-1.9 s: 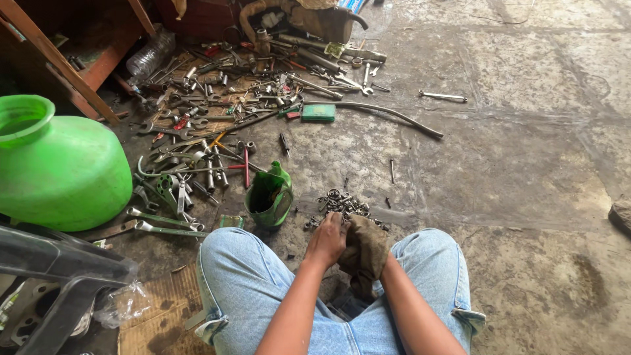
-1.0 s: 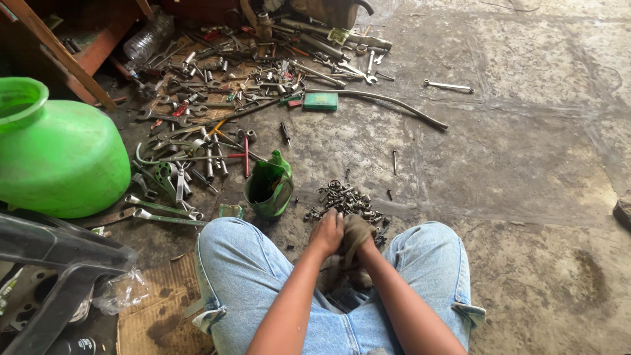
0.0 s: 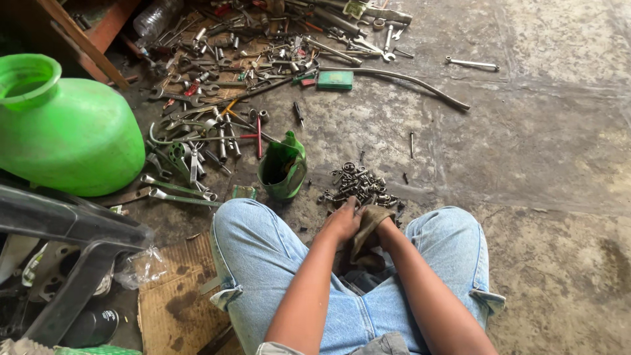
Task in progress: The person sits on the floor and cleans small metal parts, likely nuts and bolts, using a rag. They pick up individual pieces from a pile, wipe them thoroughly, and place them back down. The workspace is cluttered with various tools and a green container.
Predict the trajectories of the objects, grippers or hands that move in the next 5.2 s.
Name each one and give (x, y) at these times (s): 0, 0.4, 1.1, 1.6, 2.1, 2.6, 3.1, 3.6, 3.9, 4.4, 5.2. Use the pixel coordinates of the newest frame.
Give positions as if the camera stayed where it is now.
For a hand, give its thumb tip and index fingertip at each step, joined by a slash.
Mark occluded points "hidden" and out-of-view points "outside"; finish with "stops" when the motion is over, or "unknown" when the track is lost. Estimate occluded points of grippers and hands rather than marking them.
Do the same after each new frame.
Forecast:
dirty brown rag: (369, 228) (368, 213) (370, 207) (376, 204) (376, 207) (371, 213) (377, 207) (375, 209) (374, 212) (372, 220) (373, 207)
left hand: (360, 208)/(352, 199) (348, 200)/(348, 212) (346, 193)/(352, 208) (335, 183)/(344, 194) (344, 186)/(350, 196) (345, 188)/(353, 193) (350, 192)/(354, 199) (357, 196)/(356, 203) (357, 197)/(353, 209) (364, 203)/(358, 208) (336, 184)/(342, 189)
right hand: (359, 217)/(358, 221) (354, 215)/(357, 213) (365, 196)/(364, 196) (395, 190)/(379, 181) (397, 190)/(378, 184) (363, 197)/(356, 190) (364, 219)/(364, 209) (365, 210)/(366, 205) (367, 207)/(365, 206) (368, 204)/(360, 209) (393, 189)/(376, 186)

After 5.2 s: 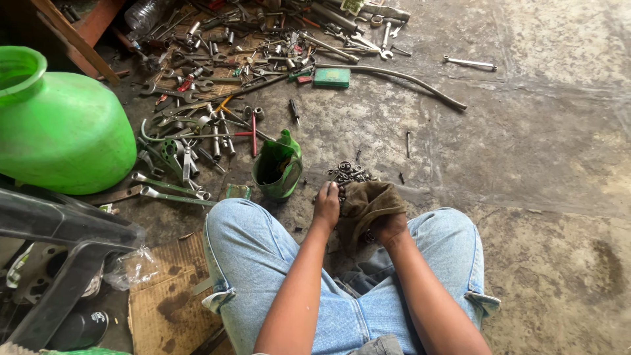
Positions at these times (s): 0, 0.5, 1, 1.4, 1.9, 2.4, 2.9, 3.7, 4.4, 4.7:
dirty brown rag: (370, 207) (368, 207) (368, 207) (370, 209) (367, 216) (365, 214) (371, 219) (370, 203) (376, 188) (387, 182)
handful of long bolts: (337, 187) (325, 186) (331, 186) (342, 195) hidden hidden hidden (301, 167) hidden hidden
left hand: (332, 183)/(339, 188) (322, 180)/(324, 178) (336, 190)/(336, 179) (352, 195)/(346, 192) (352, 208)/(355, 199) (350, 205)/(349, 203) (353, 211)/(359, 207) (307, 167)/(312, 166) (377, 217)/(378, 197) (382, 210)/(378, 193)
right hand: (390, 189)/(373, 185) (389, 191)/(376, 188) (389, 191)/(374, 188) (386, 192)/(369, 188) (361, 202)/(354, 205) (354, 209)/(350, 211) (364, 201)/(359, 205) (374, 189)/(370, 190) (385, 184)/(375, 178) (373, 207)/(372, 194)

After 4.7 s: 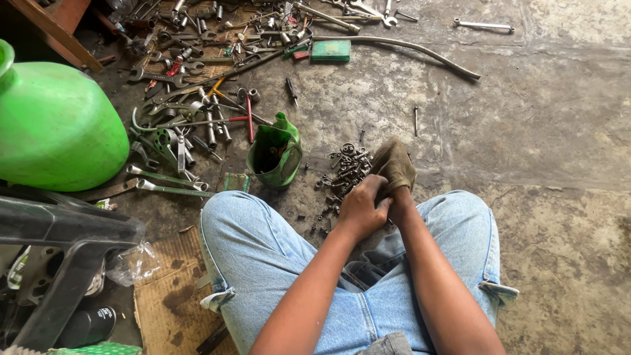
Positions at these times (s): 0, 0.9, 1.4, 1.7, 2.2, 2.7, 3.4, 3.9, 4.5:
dirty brown rag: (393, 168) (406, 187) (406, 193) (408, 190) (403, 194) (390, 209) (376, 215) (374, 193) (376, 217)
left hand: (388, 201)/(384, 182) (338, 205)/(333, 195) (324, 201)/(324, 199) (329, 207)/(322, 196) (360, 182)/(354, 178) (366, 189)/(368, 181) (365, 193)/(361, 200) (351, 180)/(352, 192) (365, 200)/(362, 195)
right hand: (379, 194)/(378, 180) (390, 171)/(394, 160) (383, 180)/(387, 167) (385, 179)/(387, 165) (380, 192)/(381, 177) (364, 202)/(361, 192) (351, 199)/(349, 202) (360, 188)/(353, 194) (373, 191)/(366, 197)

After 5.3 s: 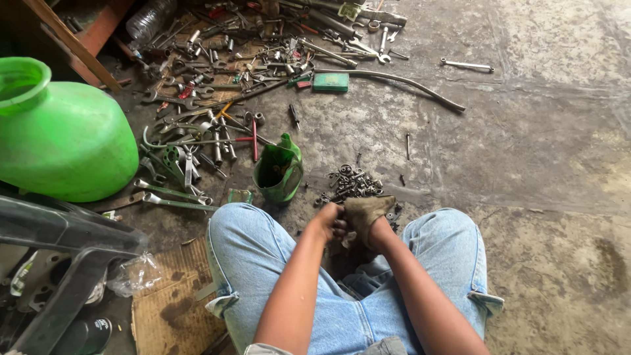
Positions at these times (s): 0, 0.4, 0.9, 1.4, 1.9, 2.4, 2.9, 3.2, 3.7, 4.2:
handful of dark bolts: (341, 213) (343, 201) (344, 200) hidden hidden hidden hidden hidden (347, 199) (346, 198)
left hand: (346, 209)/(341, 215) (340, 192)/(339, 207) (339, 189)/(340, 208) (361, 209)/(359, 204) (346, 198)/(348, 203) (348, 197)/(347, 199) (355, 211)/(361, 202) (357, 212)/(358, 206) (340, 193)/(344, 206) (343, 191)/(349, 202)
right hand: (347, 215)/(347, 218) (365, 199)/(359, 200) (370, 199)/(358, 199) (363, 201)/(358, 212) (346, 202)/(348, 205) (346, 225)/(351, 204) (369, 197)/(363, 206) (363, 201)/(360, 207) (358, 197)/(351, 202) (359, 205)/(354, 203)

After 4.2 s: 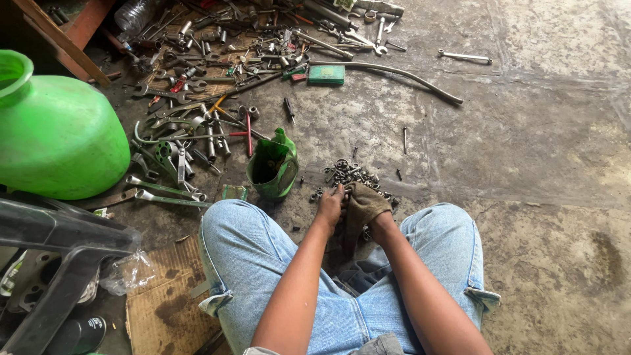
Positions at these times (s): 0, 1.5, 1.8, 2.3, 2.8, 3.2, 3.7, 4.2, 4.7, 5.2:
handful of dark bolts: (345, 191) hidden hidden hidden hidden hidden hidden hidden (344, 183) (320, 177)
left hand: (342, 185)/(348, 196) (352, 199)/(355, 191) (351, 192)/(354, 186) (350, 199)/(353, 190) (345, 199)/(351, 194) (348, 196)/(352, 195) (345, 198)/(352, 200) (350, 201)/(352, 201) (349, 180)/(350, 187) (324, 171)/(329, 173)
right hand: (358, 199)/(353, 197) (367, 197)/(357, 199) (366, 198)/(357, 197) (361, 195)/(352, 197) (359, 193)/(349, 194) (360, 193)/(354, 199) (352, 202)/(352, 200) (356, 189)/(348, 190) (383, 177)/(367, 180) (395, 182)/(365, 182)

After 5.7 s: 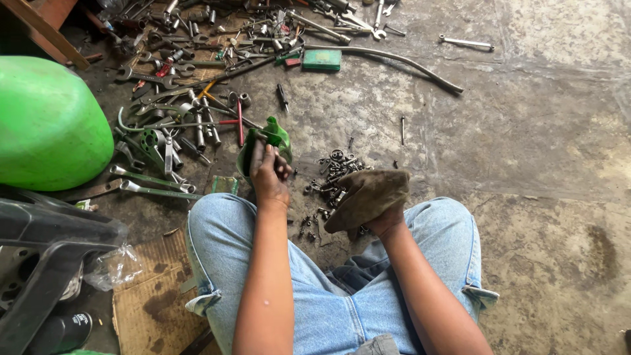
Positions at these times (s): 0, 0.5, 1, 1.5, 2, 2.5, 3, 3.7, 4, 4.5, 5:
dirty brown rag: (368, 196) (389, 190) (392, 185) (399, 189) (400, 191) (395, 190) (394, 190) (393, 190) (394, 198) (329, 242) (336, 247)
white spark plug: hidden hidden (343, 198) (343, 198) (343, 198) (343, 198) (343, 198) (343, 198) (344, 197) (324, 178) (340, 183)
left hand: (270, 145)/(267, 134) (296, 168)/(298, 165) (331, 218)/(337, 204) (334, 210)/(332, 204) (340, 213)/(331, 202) (337, 210)/(330, 202) (339, 209)/(330, 201) (339, 211)/(329, 205) (341, 196)/(338, 200) (323, 182)/(325, 178) (340, 188)/(340, 181)
right hand: (400, 174)/(366, 177) (419, 175)/(397, 167) (426, 173)/(409, 168) (431, 176)/(415, 169) (427, 178)/(410, 171) (422, 176)/(406, 172) (420, 175)/(403, 171) (414, 176)/(397, 173) (405, 180)/(393, 177) (349, 224)/(350, 216) (361, 186)/(351, 188)

